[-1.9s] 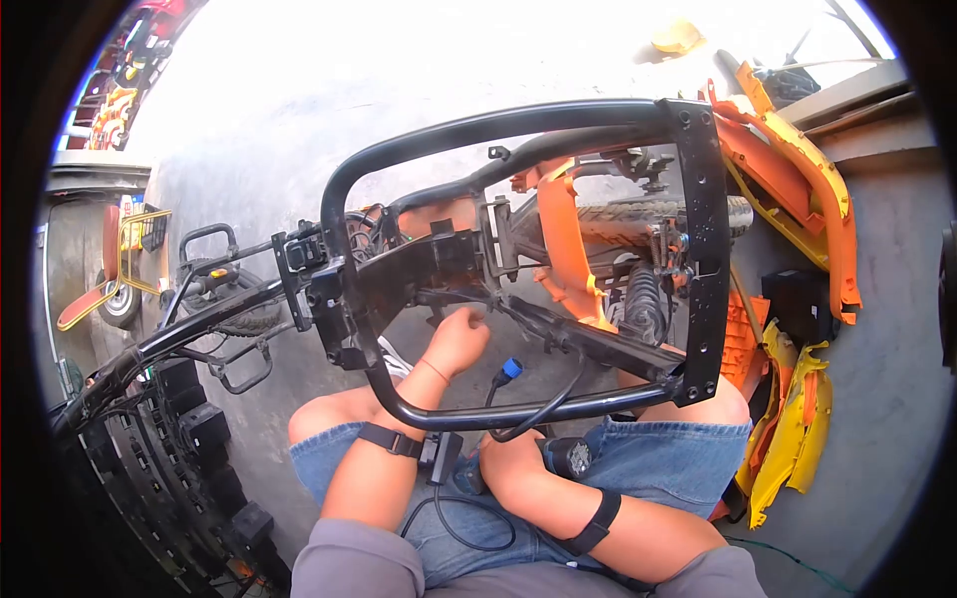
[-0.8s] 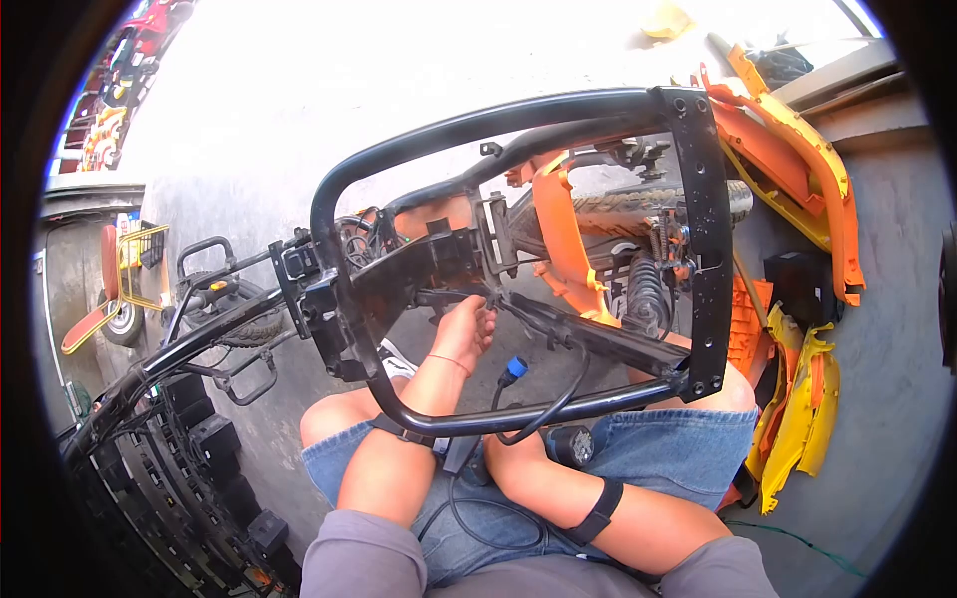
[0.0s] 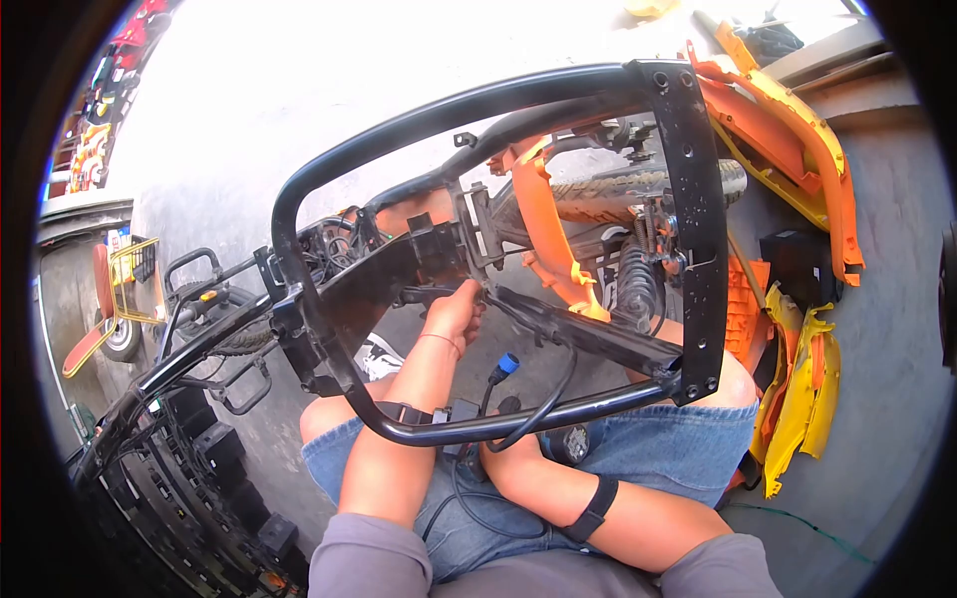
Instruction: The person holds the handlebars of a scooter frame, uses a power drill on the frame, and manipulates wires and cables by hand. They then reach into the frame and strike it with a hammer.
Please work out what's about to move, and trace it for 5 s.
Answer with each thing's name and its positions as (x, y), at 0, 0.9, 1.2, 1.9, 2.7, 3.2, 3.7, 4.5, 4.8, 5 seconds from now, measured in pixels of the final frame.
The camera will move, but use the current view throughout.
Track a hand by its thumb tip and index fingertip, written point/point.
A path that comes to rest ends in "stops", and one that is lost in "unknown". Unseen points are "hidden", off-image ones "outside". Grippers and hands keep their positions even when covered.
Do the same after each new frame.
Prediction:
blue and black cordless drill: (562, 443) (556, 448) (556, 448) (558, 449) (554, 451) (556, 450) (564, 445) (564, 431) (567, 424) (474, 429)
left hand: (477, 283)/(483, 305) (469, 295)/(474, 303) (473, 288)/(477, 304) (487, 278)/(482, 303) (470, 297)/(477, 306) (475, 289)/(477, 302) (477, 289)/(478, 302) (480, 289)/(484, 316) (453, 301)/(464, 324) (436, 335)/(424, 341)
right hand: (489, 435)/(490, 418) (486, 441)/(490, 414) (487, 442)/(489, 413) (488, 441)/(489, 411) (490, 441)/(493, 411) (490, 436)/(491, 408) (491, 430)/(493, 404) (502, 429)/(505, 420) (508, 430)/(509, 410) (500, 406)/(503, 393)

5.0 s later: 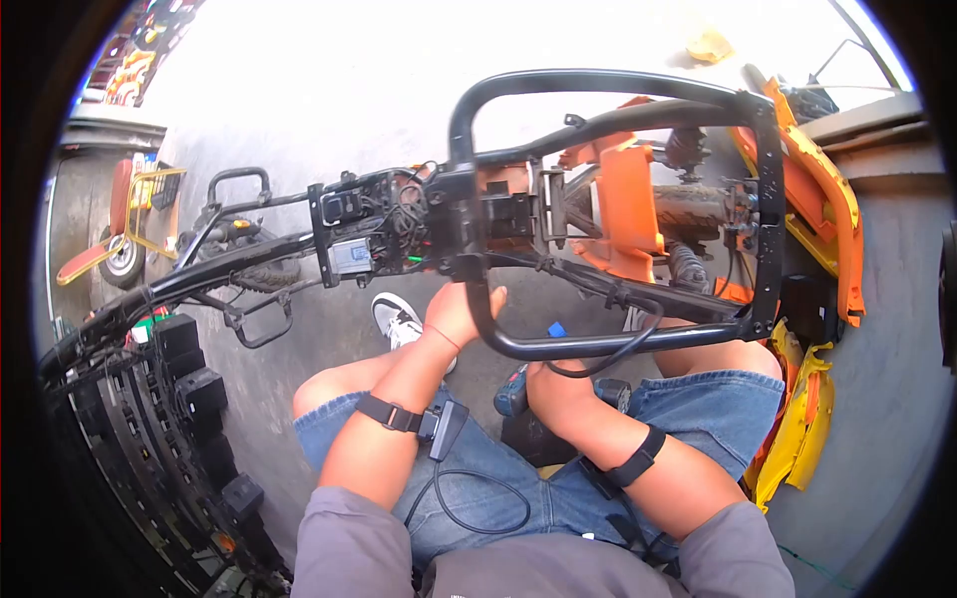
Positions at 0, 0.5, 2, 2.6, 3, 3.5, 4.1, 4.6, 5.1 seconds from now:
blue and black cordless drill: (513, 395) (507, 405) (550, 423) (543, 437) (544, 442) (573, 422) (602, 400) (602, 356) (595, 360)
black cable with blue plug: (601, 368) (601, 368) (576, 323) (712, 250) (690, 223) (684, 233) (663, 232) (651, 235) (651, 220)
left hand: (502, 290)/(483, 297) (491, 311)/(483, 312) (530, 395)/(506, 406) (591, 279)/(556, 307) (587, 275)/(568, 264) (613, 312)/(604, 287) (620, 317)/(586, 308) (614, 316)/(587, 319) (616, 319)/(582, 318)
right hand: (543, 375)/(547, 363) (531, 404)/(529, 377) (582, 426)/(576, 389) (582, 446)/(572, 412) (582, 453)/(573, 417) (606, 425)/(604, 393) (628, 423)/(625, 385) (597, 398)/(604, 358) (597, 399)/(606, 370)

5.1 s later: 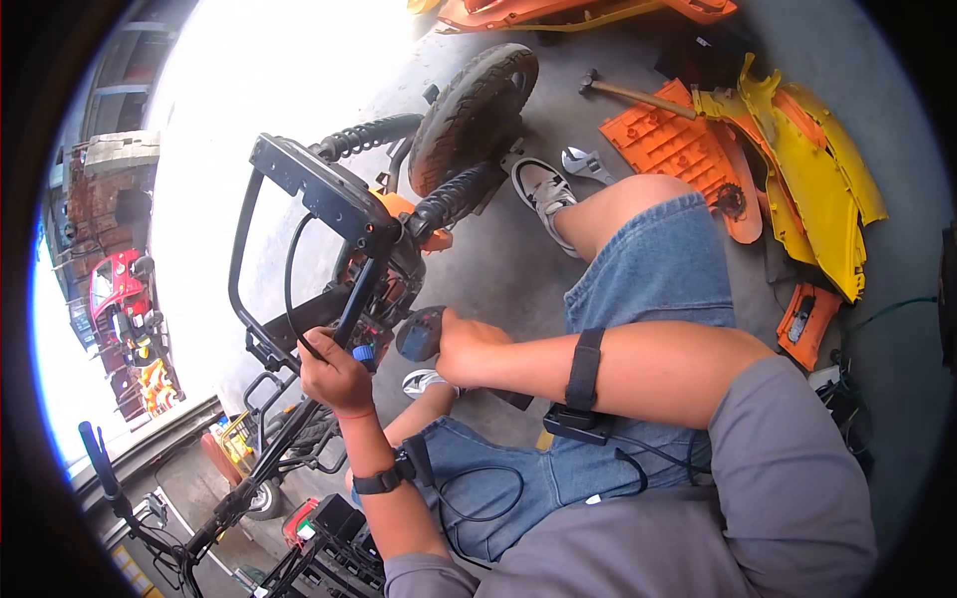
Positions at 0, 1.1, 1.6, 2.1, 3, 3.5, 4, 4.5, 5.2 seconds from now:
blue and black cordless drill: (420, 333) (421, 340) (424, 351) (448, 349) (447, 340) (423, 331) (410, 342) stops
black cable with blue plug: (290, 269) (373, 346) stops
orange plastic inner fender: (398, 209) (398, 209) (384, 202) (394, 204) (389, 208) (350, 244) (379, 203) (369, 217) (365, 224)
left hand: (311, 331)/(329, 336) (410, 352)/(446, 344) (435, 351)/(453, 359) (467, 354)/(480, 362) (460, 343)/(473, 354) (449, 336)/(456, 346) (436, 357)/(444, 359) (434, 363)/(440, 363) (433, 363)/(436, 363)
right hand: (448, 357)/(453, 327) (416, 341)/(434, 340) (433, 269)/(433, 242) (437, 255)/(434, 246) (453, 292)/(460, 286) (327, 247)/(342, 214) (352, 206)/(368, 195) (345, 216)/(363, 203) (346, 220)/(366, 205)

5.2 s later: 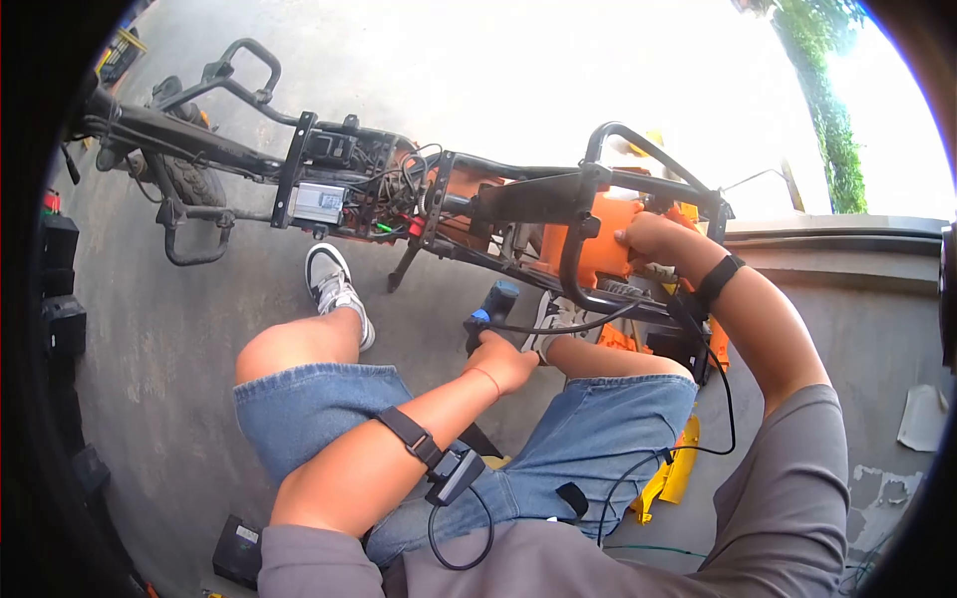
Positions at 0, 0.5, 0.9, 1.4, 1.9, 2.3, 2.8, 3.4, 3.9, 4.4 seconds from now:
blue and black cordless drill: (495, 309) (512, 313) (507, 320) (490, 361) (483, 356) (482, 348) (483, 343) stops
orange plastic inner fender: (601, 236) (596, 230) (596, 230) (603, 225) (604, 233) (626, 249) (615, 244) (606, 234) (605, 233) (597, 232)
left hand: (534, 355)/(486, 341) (536, 351)/(506, 355) (519, 340)/(509, 350) (489, 357)/(487, 370) (484, 353)/(479, 365) (485, 346)/(482, 360) stops
right hand: (620, 230)/(623, 241) (730, 231)/(712, 244) (573, 313)/(573, 301) (559, 276)/(571, 264) (551, 286)/(563, 272) (570, 294)/(576, 282) (559, 291)/(564, 279) (562, 278)/(569, 270) (565, 283)/(569, 278) (556, 281)/(552, 279)

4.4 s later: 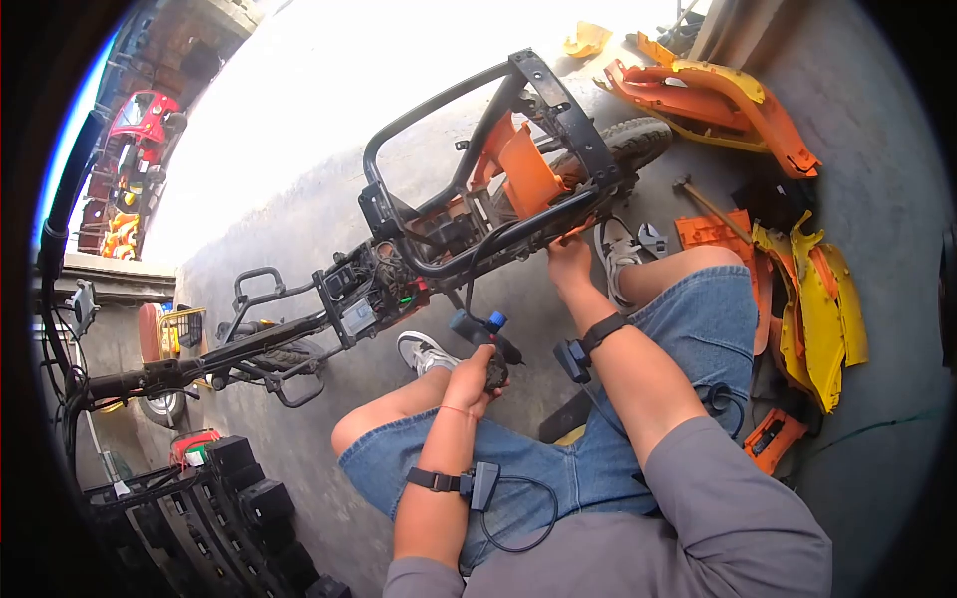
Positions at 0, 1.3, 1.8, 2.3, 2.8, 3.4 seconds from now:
blue and black cordless drill: (489, 344) (487, 339) (527, 355) (620, 281) (742, 125) (650, 150)
left hand: (492, 344)/(501, 356) (496, 343)/(504, 354) (529, 357)/(539, 368) (600, 371)/(597, 307) (431, 196)/(433, 182) (436, 223)/(444, 211)
right hand: (553, 238)/(555, 237) (553, 255)/(564, 243) (530, 347)/(548, 362) (601, 274)/(592, 279) (727, 120)/(715, 103) (636, 159)/(625, 159)

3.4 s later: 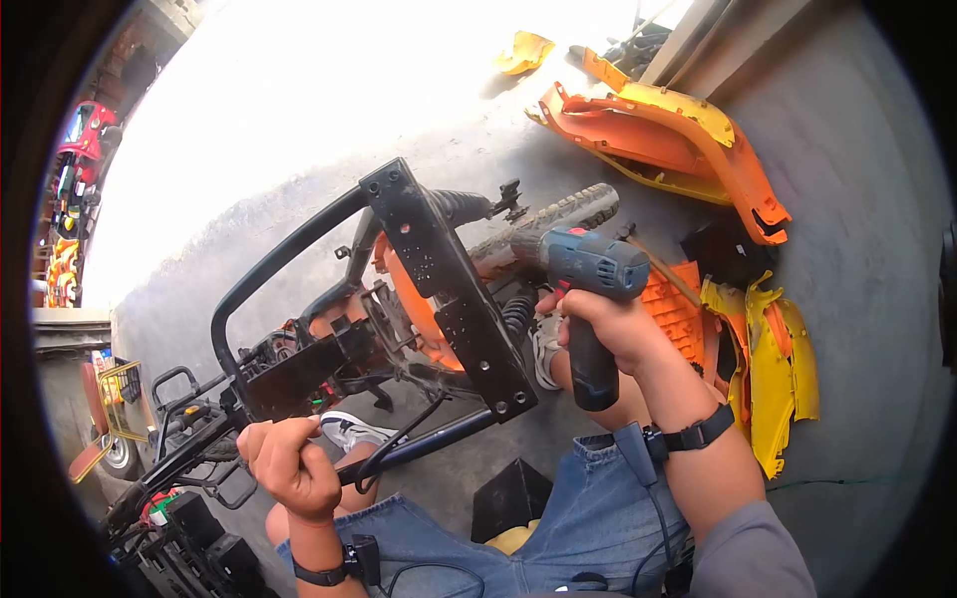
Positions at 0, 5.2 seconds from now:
blue and black cordless drill: (586, 284) (504, 272)
right hand: (564, 304)/(550, 293) (505, 287)/(511, 283)

